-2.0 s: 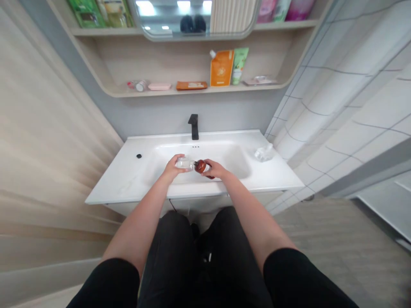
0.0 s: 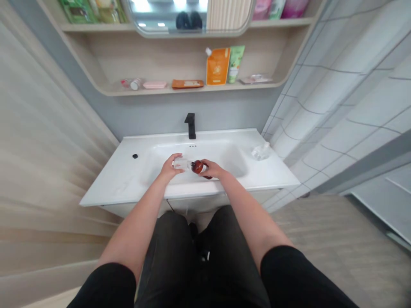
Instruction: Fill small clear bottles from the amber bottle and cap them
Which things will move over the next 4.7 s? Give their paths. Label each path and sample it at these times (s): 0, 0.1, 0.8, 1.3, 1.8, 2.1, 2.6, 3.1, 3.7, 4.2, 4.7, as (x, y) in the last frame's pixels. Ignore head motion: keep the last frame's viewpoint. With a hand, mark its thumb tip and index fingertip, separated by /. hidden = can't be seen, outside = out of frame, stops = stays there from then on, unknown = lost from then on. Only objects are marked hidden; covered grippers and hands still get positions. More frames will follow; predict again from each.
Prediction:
small clear bottle: (182, 164) (182, 164) (182, 162) (182, 159) (182, 157) (183, 156) (184, 154) (185, 152) (186, 151) (188, 149) (190, 147)
left hand: (185, 170)/(182, 156) (185, 170)/(182, 156) (185, 168)/(183, 153) (186, 166)/(183, 150) (186, 163)/(184, 147) (186, 162)/(185, 146) (186, 161)/(186, 145) (187, 160)/(188, 144) (188, 159)/(189, 143) (188, 158)/(192, 141) (188, 156)/(196, 140)
right hand: (200, 175)/(198, 164) (200, 175)/(198, 164) (199, 174)/(198, 163) (199, 173)/(198, 160) (198, 172)/(198, 159) (198, 171)/(198, 159) (199, 171)/(198, 158) stops

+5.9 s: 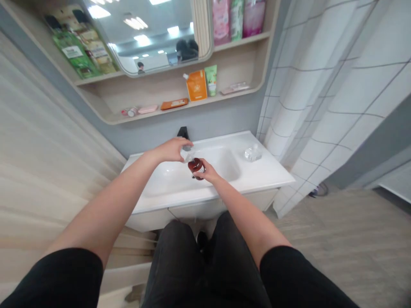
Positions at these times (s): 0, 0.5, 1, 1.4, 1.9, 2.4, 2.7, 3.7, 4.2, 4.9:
amber bottle with white label: (196, 168) (196, 168) (196, 167) (197, 168) (197, 168) (197, 167) (196, 167) (200, 167) (234, 160) (261, 164)
small clear bottle: (187, 153) (190, 152) (191, 152) (192, 152) (194, 153) (193, 153) (192, 153) (166, 176) (169, 177) (171, 179)
left hand: (184, 160)/(193, 147) (185, 159)/(196, 147) (186, 159)/(198, 147) (186, 158)/(199, 147) (187, 158)/(201, 149) (187, 157)/(200, 149) (187, 158)/(200, 148) (173, 180)/(166, 172) (174, 182)/(168, 175) (176, 184)/(170, 174)
right hand: (194, 174)/(195, 160) (194, 174)/(195, 160) (194, 174)/(195, 159) (194, 174)/(196, 160) (194, 173)/(196, 159) (194, 173)/(196, 159) (194, 174)/(196, 159) (195, 172)/(199, 160) (227, 163)/(236, 153) (259, 166)/(273, 159)

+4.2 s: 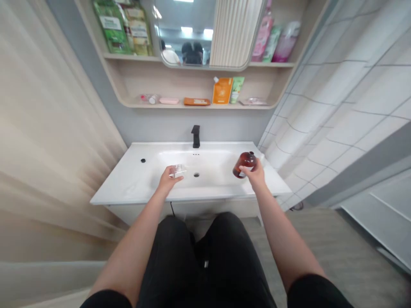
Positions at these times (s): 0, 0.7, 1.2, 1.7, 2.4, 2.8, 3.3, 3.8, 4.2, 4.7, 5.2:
amber bottle with white label: (245, 165) (267, 173) stops
small clear bottle: (178, 171) (180, 173) (185, 173) (204, 170) (205, 174) stops
white pump cap with tube: (132, 187) (132, 187) (132, 187) (132, 187) (128, 183) (140, 180) (185, 170) (187, 172) (188, 172) (195, 174) (196, 175)
left hand: (183, 177)/(176, 168) (185, 179)/(179, 168) (187, 180)/(180, 169) (184, 179)/(183, 171) (134, 186)/(126, 179) (143, 181)/(140, 180) (186, 166)/(186, 169) (190, 174)/(189, 169) (191, 173)/(188, 171) (197, 176)/(195, 176) (197, 179)/(198, 174)
right hand: (240, 166)/(247, 159) (267, 174)/(278, 170) (188, 183)/(190, 167) (203, 177)/(208, 169) (204, 181)/(208, 173) (203, 181)/(207, 172) (203, 184)/(205, 173) (202, 183)/(204, 172) (202, 184)/(203, 171) stops

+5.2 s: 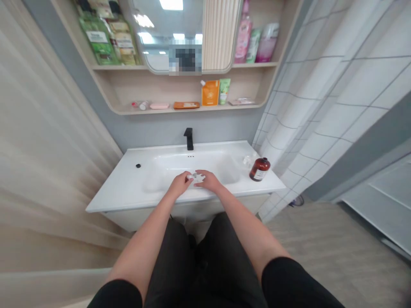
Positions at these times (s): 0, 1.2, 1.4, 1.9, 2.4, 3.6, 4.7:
small clear bottle: (199, 178) (199, 178) (199, 178) (199, 178) (198, 179) (244, 174) (262, 179)
right hand: (195, 185)/(195, 171) (195, 186)/(194, 173) (195, 186)/(194, 172) (195, 186)/(195, 173) (195, 187)/(194, 174) (238, 181)/(248, 171) (260, 186)/(270, 173)

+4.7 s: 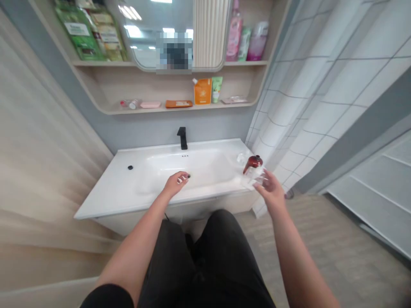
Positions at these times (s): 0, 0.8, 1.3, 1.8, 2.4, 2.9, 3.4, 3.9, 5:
small clear bottle: (255, 177) (162, 181) (112, 182) (113, 182) (113, 179) stops
small clear bottle with white pump: (241, 157) (241, 157) (241, 157) (238, 151) (184, 191) (183, 180) stops
right hand: (254, 184)/(262, 171) (216, 184)/(216, 178) unknown

